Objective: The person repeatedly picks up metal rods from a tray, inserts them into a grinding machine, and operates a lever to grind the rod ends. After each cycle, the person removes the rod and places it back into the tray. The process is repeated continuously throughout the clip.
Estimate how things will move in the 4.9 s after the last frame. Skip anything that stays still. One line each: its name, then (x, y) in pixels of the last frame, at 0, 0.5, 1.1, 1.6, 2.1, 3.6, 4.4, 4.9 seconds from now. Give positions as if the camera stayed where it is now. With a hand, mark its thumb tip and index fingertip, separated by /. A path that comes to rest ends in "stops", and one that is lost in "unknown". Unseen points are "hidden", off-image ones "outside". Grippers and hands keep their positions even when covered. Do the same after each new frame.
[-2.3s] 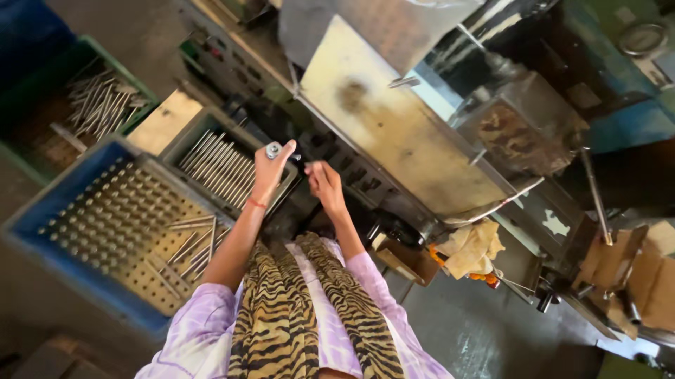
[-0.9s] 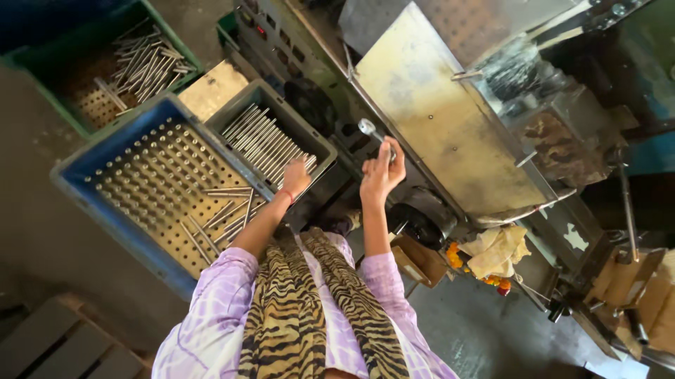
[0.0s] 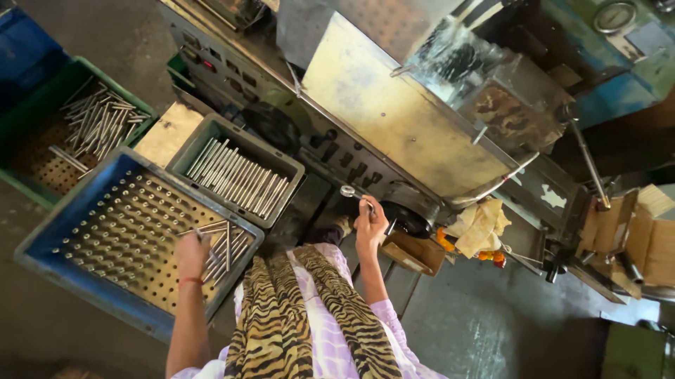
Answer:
metal ring clamp (drive dog): (348, 192) (335, 171) (336, 200) (345, 179) (348, 186) (371, 201) (311, 181) (218, 164)
steel rod: (204, 242) (301, 180) (336, 202) (329, 211) (325, 219) (372, 210) (301, 217) (234, 187)
small hex key: (370, 208) (363, 193) (350, 205) (380, 194) (369, 205) (401, 234) (369, 224) (397, 213)
left hand: (209, 230)/(203, 231) (309, 176)/(311, 185) (342, 213)/(342, 193) (358, 187)/(353, 184) (363, 189)/(355, 193) (391, 212)/(382, 206) (309, 175)/(301, 187) (213, 156)/(220, 172)
right hand: (363, 202)/(363, 197) (356, 185)/(355, 179) (357, 196)/(346, 200) (377, 185)/(369, 187) (367, 201)/(374, 198) (399, 246)/(415, 245) (363, 225)/(368, 229) (394, 211)/(395, 217)

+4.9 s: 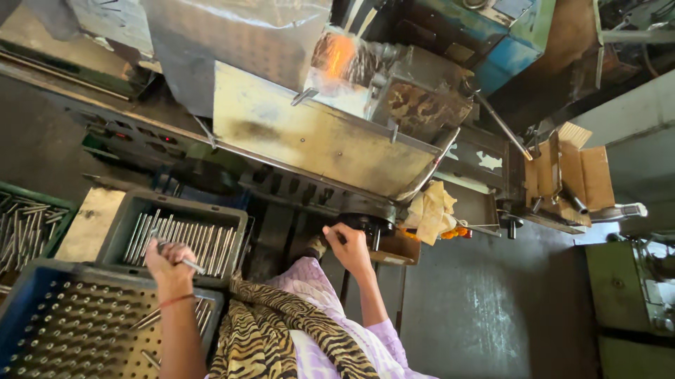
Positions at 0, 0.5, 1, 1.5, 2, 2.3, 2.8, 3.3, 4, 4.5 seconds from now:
metal ring clamp (drive dog): (157, 241) (267, 138) (365, 46) hidden hidden hidden (340, 3) outside (329, 4) (328, 1)
metal ring clamp (drive dog): hidden hidden hidden hidden hidden (325, 8) (337, 4) outside (321, 8) (321, 6)
steel rod: (179, 257) (268, 175) (359, 82) (352, 52) (351, 46) (347, 43) (351, 32) (358, 19) (346, 15) (349, 13)
steel rod: hidden hidden hidden hidden (349, 15) (349, 16) (354, 20) (367, 14) (343, 15) (344, 14)
long steel lever: (503, 125) (503, 125) (503, 125) (514, 122) (506, 112) (508, 110) (510, 105) (514, 101) (515, 97) (525, 93)
left hand: (149, 235)/(161, 248) (263, 134)/(262, 145) (376, 49)/(371, 51) (357, 7)/(341, 10) (356, 6)/(350, 5) (352, 12)/(341, 7) (361, 9)/(351, 4) (368, 3)/outside outside outside
right hand: (327, 230)/(331, 235) (441, 200)/(446, 198) (437, 193)/(442, 196) (540, 134)/(543, 141) (535, 121)/(531, 142) (536, 122)/(532, 142) (539, 120)/(535, 139) (541, 121)/(535, 138) (538, 122)/(532, 138) (548, 132)/(540, 146)

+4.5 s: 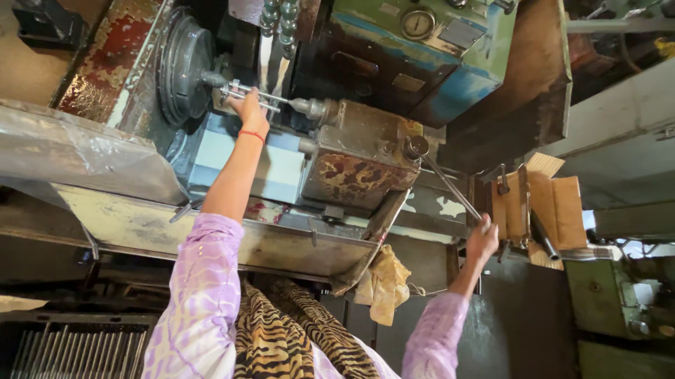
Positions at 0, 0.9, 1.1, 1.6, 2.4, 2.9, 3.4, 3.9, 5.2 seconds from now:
metal ring clamp (drive dog): (226, 92) (154, 257) (123, 304) outside outside (147, 327) (237, 348) (206, 369) outside
steel rod: (262, 94) (246, 113) (246, 113) hidden hidden hidden hidden hidden hidden
steel rod: (252, 101) (149, 267) (117, 315) outside outside outside outside hidden hidden
small hex key: hidden (346, 335) (304, 340) (114, 366) outside (197, 339) (269, 363) outside outside
long steel lever: (455, 189) (485, 196) stops
left hand: (255, 80)/(234, 77) (176, 249)/(162, 263) (144, 298)/(124, 303) (83, 364)/outside outside (137, 372)/(133, 370) outside outside outside
right hand: (488, 213)/(482, 222) (366, 309)/(365, 299) (248, 298)/(245, 299) (115, 357)/(120, 364) outside/(84, 376) (181, 338)/(182, 327) (257, 360)/(259, 349) outside/(231, 367) outside

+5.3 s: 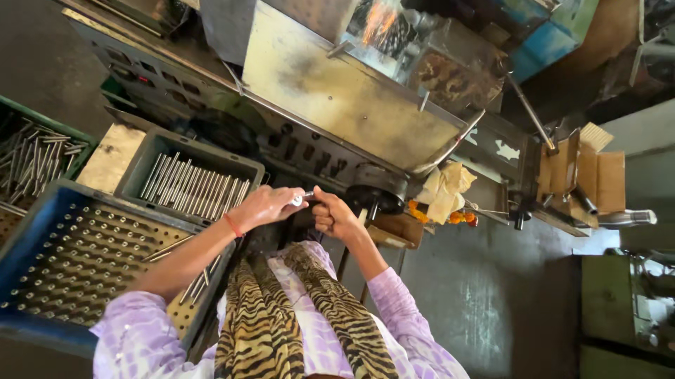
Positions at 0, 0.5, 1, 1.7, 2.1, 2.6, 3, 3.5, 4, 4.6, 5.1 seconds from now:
metal ring clamp (drive dog): (297, 198) (292, 163) (298, 165) (315, 175) (312, 169) (327, 180) (321, 180) (299, 168) (212, 162) (330, 97) hidden
steel rod: (295, 200) (280, 199) (285, 201) (313, 180) (311, 175) (328, 188) (321, 187) (283, 205) (216, 199) (316, 125) (397, 20)
small hex key: (316, 197) (333, 178) (328, 178) (348, 192) (338, 181) (363, 202) (352, 198) (344, 191) (374, 189) hidden hidden
left hand: (304, 205)/(301, 191) (310, 167)/(305, 167) (312, 166)/(308, 171) (335, 181)/(326, 175) (330, 172)/(325, 169) (347, 185)/(340, 182) (343, 185)/(335, 185) (298, 165)/(295, 166) (211, 161)/(208, 165) (328, 83)/(329, 95) outside
right hand: (319, 184)/(317, 200) (327, 175)/(329, 176) (324, 179)/(332, 177) (345, 190)/(346, 184) (334, 184)/(343, 185) (366, 214)/(373, 210) (360, 206)/(367, 216) (340, 194)/(347, 202) (366, 181)/(369, 192) (432, 131)/(428, 137) (581, 105)/(580, 118)

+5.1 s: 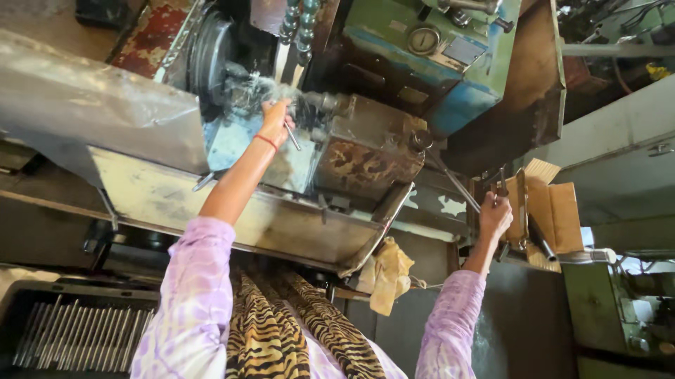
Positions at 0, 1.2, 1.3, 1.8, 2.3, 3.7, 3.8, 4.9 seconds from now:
metal ring clamp (drive dog): hidden (273, 62) (272, 66) (252, 81) (242, 79) (90, 305) (85, 313) outside
metal ring clamp (drive dog): hidden hidden (282, 69) (260, 76) (253, 74) hidden hidden hidden
steel rod: hidden (290, 89) (289, 92) (274, 93) (264, 88) (106, 302) (103, 305) (124, 349)
steel rod: (288, 128) (290, 91) (295, 90) (281, 89) (277, 83) (260, 99) (260, 99) hidden
small metal gauge: hidden hidden hidden hidden hidden (327, 195) (320, 199) (152, 340)
left hand: (291, 94)/(281, 97) (299, 74)/(283, 60) (300, 72)/(284, 60) (281, 75)/(261, 67) (272, 71)/(253, 66) (76, 299)/(96, 292) (71, 305)/(80, 286) (57, 368)/(50, 363)
right hand: (489, 186)/(492, 195) (489, 189)/(484, 203) (489, 189)/(484, 203) (491, 188)/(484, 202) (482, 190)/(483, 200) (318, 193)/(327, 198) (311, 203)/(315, 201) (144, 332)/(162, 336)

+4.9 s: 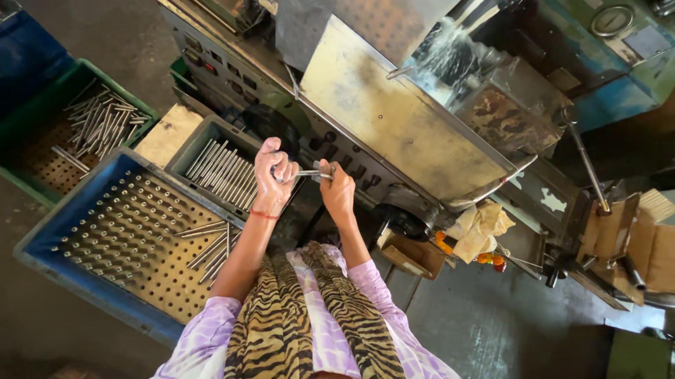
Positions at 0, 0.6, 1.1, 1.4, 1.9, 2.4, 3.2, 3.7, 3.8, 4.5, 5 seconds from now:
metal ring clamp (drive dog): (276, 172) (250, 152) (286, 157) (285, 168) (268, 162) (325, 152) (339, 191) (323, 173) (325, 168) (334, 188) (346, 180)
steel rod: (299, 173) (265, 175) (286, 159) (286, 169) (270, 164) (270, 189) (271, 198) hidden hidden hidden hidden
steel rod: hidden hidden hidden hidden hidden (227, 237) (221, 229) (301, 179) (320, 177) (332, 190) (342, 189)
small hex key: hidden hidden hidden (316, 173) (308, 169) (355, 171) (363, 207) (352, 191) (351, 187) (358, 194) (368, 201)
small metal gauge: (323, 172) (481, 134) hidden hidden hidden hidden hidden hidden hidden hidden hidden
left hand: (278, 155)/(276, 150) (268, 146)/(266, 155) (304, 150)/(294, 168) (305, 157)/(294, 176) (285, 151)/(286, 166) (275, 179)/(273, 165) (231, 215)/(226, 221) (304, 181)/(306, 184) (319, 182)/(322, 167) (341, 201)/(341, 182) (360, 191)/(356, 184)
right hand: (323, 162)/(327, 173) (475, 125)/(484, 131) (350, 178)/(346, 173) (326, 168)/(318, 178) (295, 164)/(294, 159) (349, 165)/(348, 160) (355, 200)/(356, 196) (345, 185)/(343, 179) (349, 183)/(345, 177) (368, 191)/(352, 205) (369, 200)/(372, 197)

